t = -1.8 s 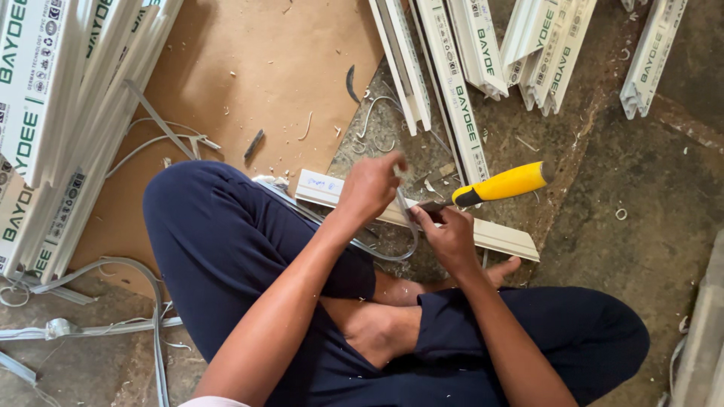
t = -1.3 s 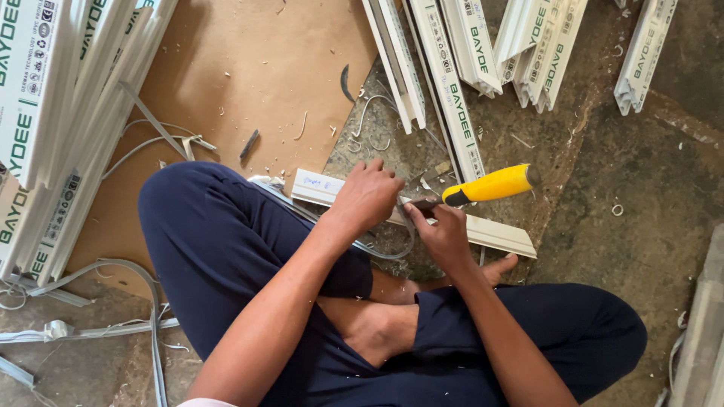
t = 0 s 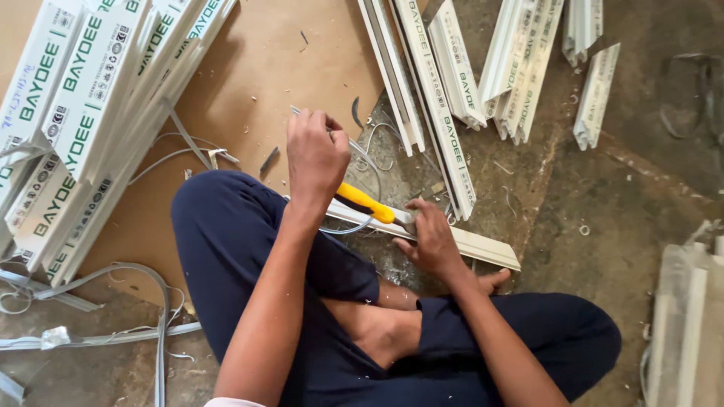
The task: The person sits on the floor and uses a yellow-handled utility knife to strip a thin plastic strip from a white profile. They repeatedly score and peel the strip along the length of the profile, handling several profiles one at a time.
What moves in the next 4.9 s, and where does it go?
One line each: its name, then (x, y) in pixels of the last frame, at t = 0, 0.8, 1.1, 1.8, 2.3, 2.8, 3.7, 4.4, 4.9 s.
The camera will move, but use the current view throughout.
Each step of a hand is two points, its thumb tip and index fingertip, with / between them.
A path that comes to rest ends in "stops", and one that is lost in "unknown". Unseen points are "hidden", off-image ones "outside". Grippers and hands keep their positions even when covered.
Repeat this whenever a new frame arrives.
yellow-handled chisel knife: (373, 208) (368, 197) (365, 199) (469, 191) (526, 229) (453, 236) (504, 217) (444, 190) (425, 159)
white profile with blue handwriting: (416, 231) (395, 228) (391, 228) (391, 225) (391, 225) (391, 225) (391, 225) (388, 224) (392, 229)
grey flexible plastic strip: (378, 187) (351, 168) (371, 164) (399, 169) (420, 231) (460, 228) (413, 224) (414, 227) (472, 253)
left hand: (335, 130)/(334, 131) (328, 129)/(330, 116) (353, 137)/(357, 123) (364, 131)/(367, 121) (386, 190)/(396, 187) (382, 175)/(382, 170) (360, 184)/(358, 186) (365, 178)/(361, 178) (366, 182)/(360, 180)
right hand: (398, 239)/(414, 218) (386, 234)/(404, 214) (381, 235)/(400, 215) (438, 237)/(435, 238) (462, 272)/(441, 284) (485, 266)/(492, 258) (453, 236)/(433, 235) (385, 192)/(385, 189) (378, 186)/(379, 186)

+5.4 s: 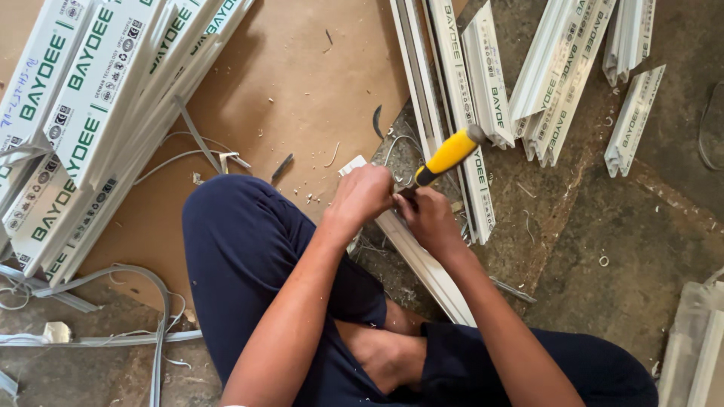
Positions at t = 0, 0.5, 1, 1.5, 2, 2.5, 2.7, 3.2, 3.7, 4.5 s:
yellow-handled chisel knife: (440, 163) (424, 150) (424, 162) (429, 183) (443, 197) (536, 209) (512, 186) (471, 187) (452, 160) (433, 162)
white profile with blue handwriting: (409, 244) (410, 250) (408, 248) (404, 245) (407, 246) (410, 245) (415, 243) (420, 237) (425, 242) (415, 235)
grey flexible plastic strip: (498, 284) (422, 250) (392, 221) (393, 218) (401, 222) (430, 244) (432, 233) (434, 225) (424, 211) (406, 212)
left hand: (394, 199)/(383, 194) (383, 184)/(381, 184) (380, 187)/(379, 184) (376, 184)/(378, 182) (376, 183)/(379, 177) (378, 182)/(381, 181) (375, 180)/(379, 178) (382, 176)/(383, 170) (375, 170)/(380, 165) (354, 142)/(352, 137)
right hand: (399, 197)/(404, 199) (393, 200)/(407, 203) (393, 208)/(402, 209) (396, 216)/(410, 224) (409, 229)/(426, 237) (463, 231)/(452, 224) (468, 244)/(457, 236) (456, 250)/(447, 250) (441, 218)/(453, 205) (425, 226)/(428, 226)

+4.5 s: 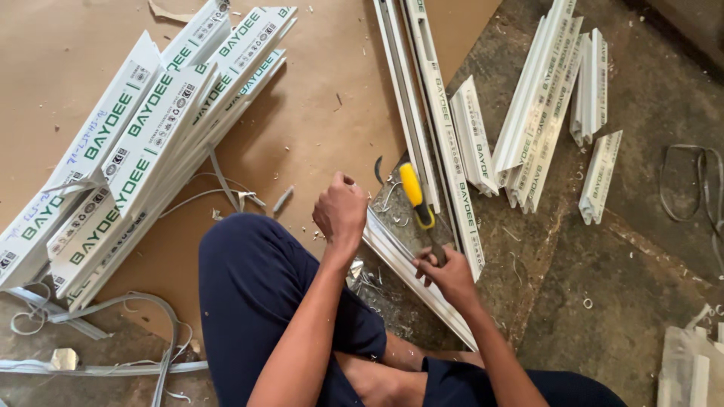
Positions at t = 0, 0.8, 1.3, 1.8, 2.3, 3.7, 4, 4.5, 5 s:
yellow-handled chisel knife: (420, 203) (445, 247) (454, 239) (499, 277) (449, 260) (420, 250) (415, 253) (405, 265) (410, 263)
grey flexible plastic strip: (398, 248) (415, 256) (417, 258) (412, 258) (416, 253) (407, 261) (406, 261) (396, 244) (395, 248)
left hand: (351, 186)/(349, 183) (351, 212)/(348, 201) (352, 206)/(346, 201) (377, 227)/(374, 224) (366, 240)/(370, 235) (359, 235)/(359, 235) (362, 235)/(362, 233) (369, 246)/(379, 233) (378, 230)/(373, 228)
right hand: (416, 261)/(419, 261) (456, 296)/(464, 296) (475, 281)/(470, 285) (438, 280)/(437, 276) (442, 269)/(441, 258) (431, 278)/(437, 274) (430, 281)/(437, 274) (427, 283)/(433, 271) (430, 280)/(431, 260)

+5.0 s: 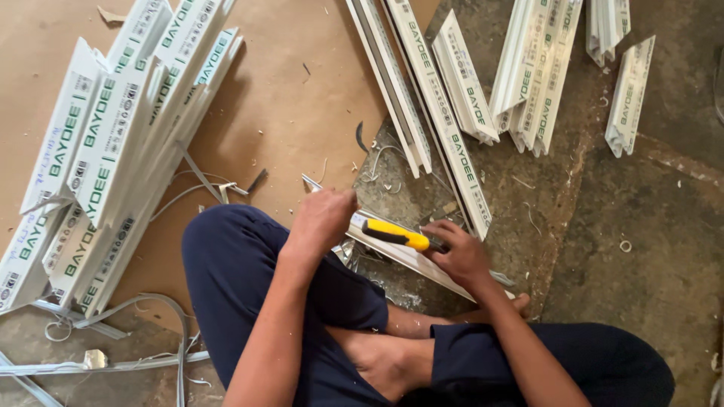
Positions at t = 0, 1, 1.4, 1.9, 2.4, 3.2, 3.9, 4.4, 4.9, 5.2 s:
yellow-handled chisel knife: (402, 236) (411, 225) (404, 237) (406, 235) (427, 231) (441, 235) (447, 255) (452, 266) (478, 218) (430, 190)
grey flexible plastic strip: (379, 223) (385, 226) (386, 238) (362, 219) (379, 224) (403, 241) (391, 240) (396, 245) stops
left hand: (353, 207)/(350, 206) (355, 189)/(346, 193) (359, 198)/(348, 199) (343, 203)/(347, 204) (337, 224)/(338, 211) (337, 213)/(340, 215) (337, 212)/(340, 212) (339, 214)/(341, 215) (355, 218)/(338, 213) (356, 219)/(336, 223)
right hand: (425, 252)/(425, 230) (429, 252)/(433, 259) (431, 260)/(430, 258) (434, 259)/(437, 250) (447, 250)/(450, 244) (461, 268)/(470, 260) (475, 278)/(484, 272) (484, 295)/(490, 286) (472, 250)/(466, 261) (418, 227)/(414, 239)

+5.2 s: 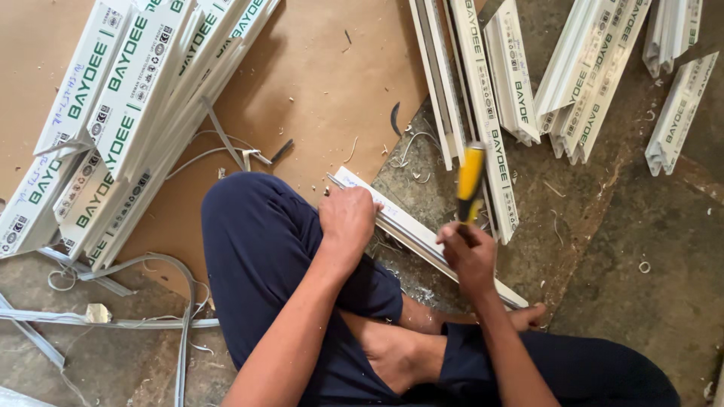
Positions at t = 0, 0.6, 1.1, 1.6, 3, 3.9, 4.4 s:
yellow-handled chisel knife: (468, 190) (501, 230) (425, 185) (413, 189) (437, 205) (479, 215) (569, 255)
white profile with blue handwriting: (424, 241) (421, 243) (401, 239) (400, 241) (412, 242) (418, 251) (427, 247)
grey flexible plastic strip: (416, 242) (413, 241) (399, 237) (400, 243) (417, 248) (421, 254) (443, 253)
left hand: (382, 207)/(359, 207) (367, 213)/(359, 209) (363, 209)/(363, 209) (369, 212)/(366, 212) (368, 207)/(370, 209) (361, 204)/(362, 204) (393, 228)/(384, 222)
right hand: (450, 227)/(442, 238) (433, 230)/(431, 228) (388, 210)/(393, 209) (381, 220)/(391, 216) (399, 237)/(412, 233) (492, 282)/(502, 285) (506, 317)/(512, 311)

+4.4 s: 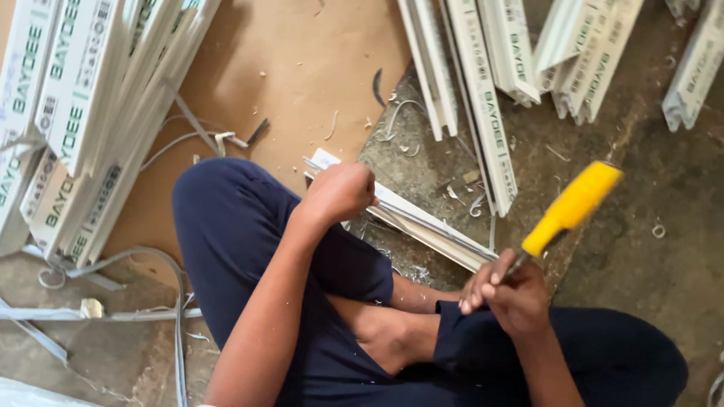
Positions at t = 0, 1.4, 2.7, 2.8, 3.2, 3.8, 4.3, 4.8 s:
yellow-handled chisel knife: (558, 222) (518, 303) (497, 302) (502, 296) (522, 240) (514, 250) (516, 246) (490, 236)
grey flexible plastic strip: (428, 226) (387, 101) stops
left hand: (377, 202)/(367, 196) (402, 179)/(410, 174) (384, 232)/(389, 223) (387, 239)/(389, 231) (400, 245)/(396, 241) (396, 250)/(407, 222) (398, 245)/(402, 226) (398, 243)/(394, 239)
right hand: (492, 289)/(499, 282) (473, 253)/(476, 232) (445, 255)/(449, 243) (447, 252)/(453, 239) (449, 241)/(455, 234) (446, 241)/(450, 234) (439, 231)/(444, 224) (419, 220)/(422, 214)

